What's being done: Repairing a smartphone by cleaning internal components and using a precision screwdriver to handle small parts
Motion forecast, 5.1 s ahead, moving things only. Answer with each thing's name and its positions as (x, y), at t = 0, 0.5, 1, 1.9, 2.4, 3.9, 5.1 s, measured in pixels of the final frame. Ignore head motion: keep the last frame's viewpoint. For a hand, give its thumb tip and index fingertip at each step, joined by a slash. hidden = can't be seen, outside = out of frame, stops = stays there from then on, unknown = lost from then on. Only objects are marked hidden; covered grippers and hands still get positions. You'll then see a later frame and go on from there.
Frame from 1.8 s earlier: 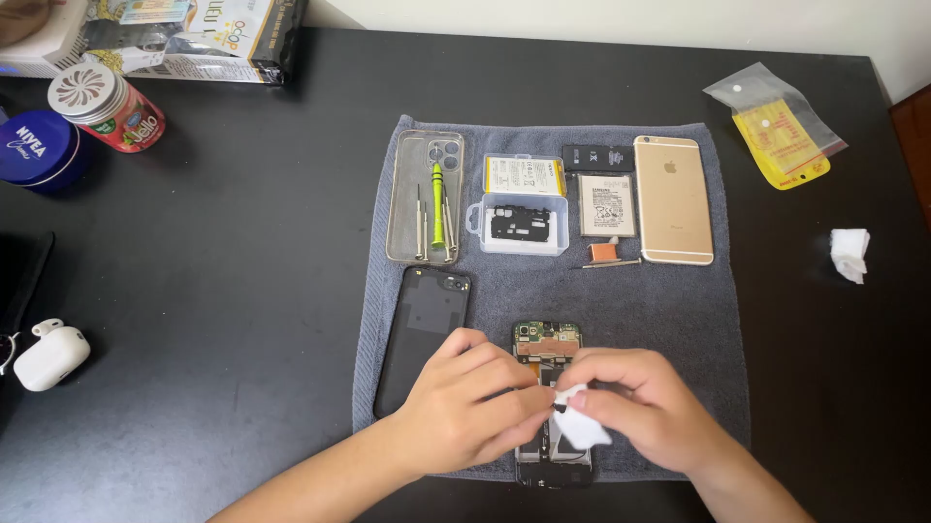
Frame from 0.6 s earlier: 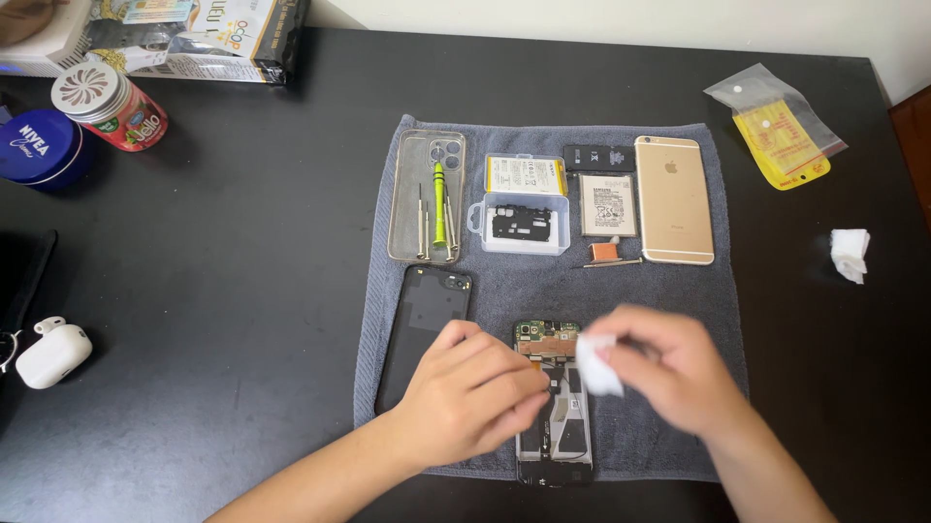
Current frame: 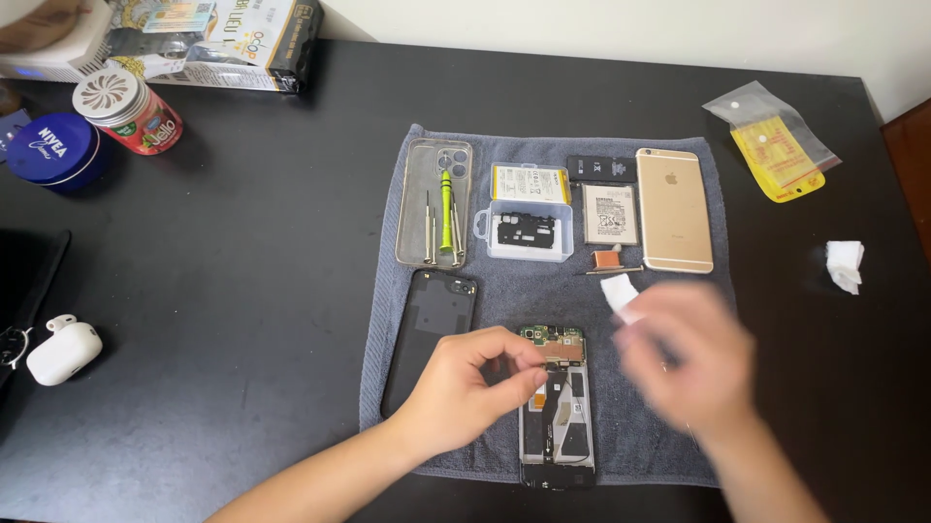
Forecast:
tiny black camera module: (551, 368) (557, 372) (559, 333) stops
left hand: (542, 375)/(540, 374) (551, 386)/(551, 382) (523, 356)/(518, 354) (516, 358)/(512, 363) (515, 356)/(511, 364) (512, 354)/(512, 360) (516, 366)/(536, 355)
right hand: (628, 327)/(623, 321) (564, 374)/(565, 372) (565, 333)/(563, 342) (570, 339)/(561, 342) (571, 345)/(560, 342) (578, 338)/(561, 338) (617, 314)/(610, 312)

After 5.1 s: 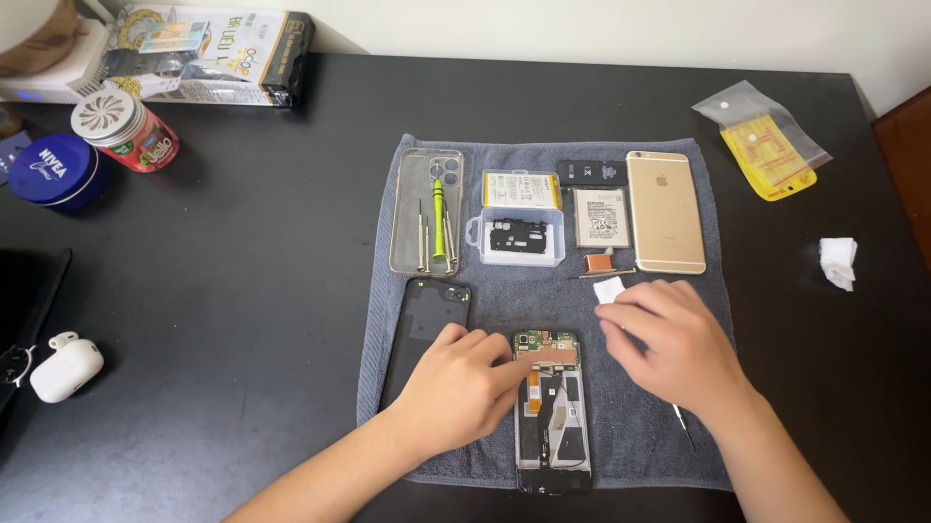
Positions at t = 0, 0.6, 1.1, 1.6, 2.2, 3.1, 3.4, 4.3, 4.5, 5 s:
left hand: (509, 374)/(529, 362) (513, 380)/(518, 384) (520, 386)/(517, 387) (504, 352)/(485, 362) (504, 386)/(489, 398) (498, 391)/(490, 399) (495, 391)/(493, 399) stops
right hand: (608, 319)/(600, 317) (570, 371)/(573, 385) (570, 372)/(588, 393) (566, 384)/(566, 386) (586, 366)/(588, 374) (589, 362)/(589, 364) (570, 284)/(567, 281) (542, 252)/(544, 226) (540, 253)/(546, 226) (542, 238)/(548, 235)

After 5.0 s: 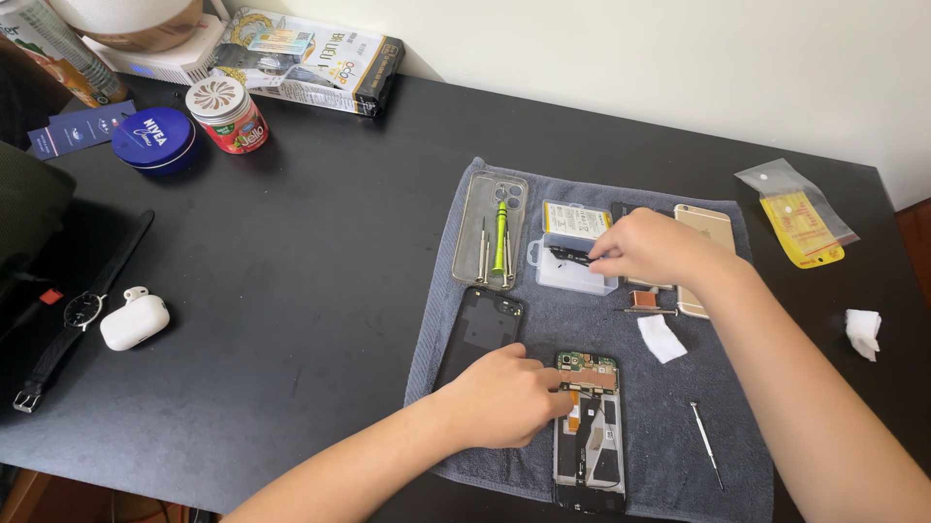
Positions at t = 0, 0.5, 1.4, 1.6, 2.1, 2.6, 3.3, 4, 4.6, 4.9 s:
black motherboard cover plate: (577, 257) (612, 237) (594, 341) (589, 369) (596, 373) (593, 378) (592, 370) stops
left hand: (530, 406)/(538, 413) (538, 404)/(539, 409) (551, 359)/(532, 372) (582, 391)/(572, 349) (575, 404)/(566, 365) (572, 395)/(576, 358) (548, 370)/(551, 354) (560, 384)/(565, 356) stops
right hand: (594, 268)/(597, 267) (633, 243)/(633, 255) (662, 336)/(653, 351) (629, 390)/(630, 386) (614, 393)/(619, 400) (605, 408)/(609, 366) (605, 400)/(604, 363) (602, 399)/(601, 356) (606, 395)/(603, 364) (604, 392)/(601, 367)

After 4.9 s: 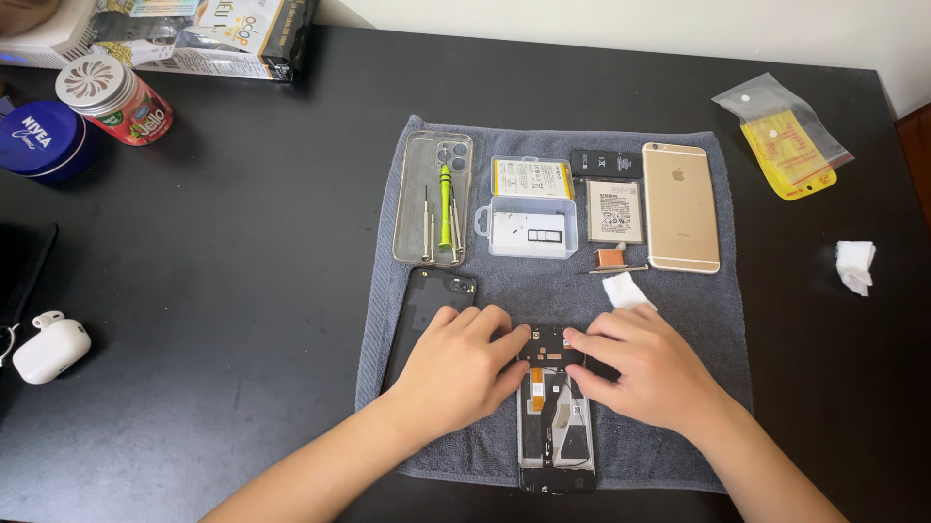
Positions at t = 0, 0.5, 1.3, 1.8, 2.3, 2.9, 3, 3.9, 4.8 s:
left hand: (525, 365)/(521, 338) (534, 363)/(534, 327) (538, 363)/(542, 336) (532, 364)/(550, 338) (535, 366)/(551, 336) (541, 373)/(553, 335) (542, 374)/(554, 330) (531, 358)/(539, 322) (486, 222)/(498, 232)
right hand: (570, 366)/(565, 340) (570, 369)/(564, 344) (572, 369)/(570, 352) (573, 368)/(570, 350) (620, 327)/(611, 325) (649, 316)/(644, 314) (649, 311)/(640, 307) (664, 364)/(663, 349) (670, 383)/(650, 363)

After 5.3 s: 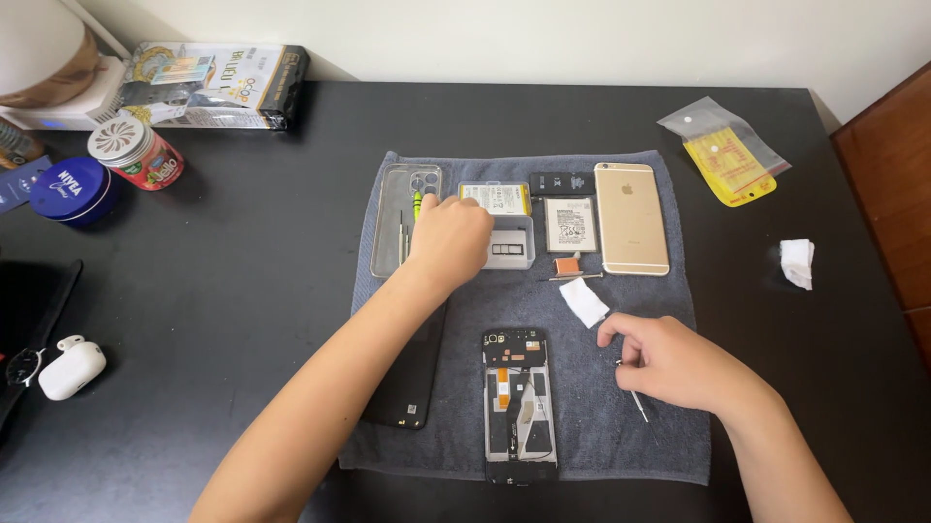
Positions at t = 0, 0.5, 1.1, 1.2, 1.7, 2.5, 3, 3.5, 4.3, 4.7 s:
silver precision screwdriver: (636, 398) (636, 398) (636, 398) (636, 398) (631, 397) (595, 325) (494, 302) (488, 293) (486, 291) (475, 301)
left hand: (470, 236)/(474, 239) (478, 235)/(483, 238) (471, 260)/(466, 273) (459, 288)/(457, 292) (452, 314)/(449, 314) (462, 321)/(464, 319) (481, 326)/(480, 313) (485, 330)/(484, 306) (486, 324)/(484, 306) (484, 332)/(490, 314)
right hand: (631, 376)/(604, 348) (631, 378)/(604, 352) (631, 378)/(605, 352) (631, 379)/(606, 350) (624, 375)/(605, 358) (593, 336)/(584, 324) (532, 279)/(528, 262) (519, 276)/(515, 264) (514, 278)/(512, 262) (492, 293)/(488, 296)

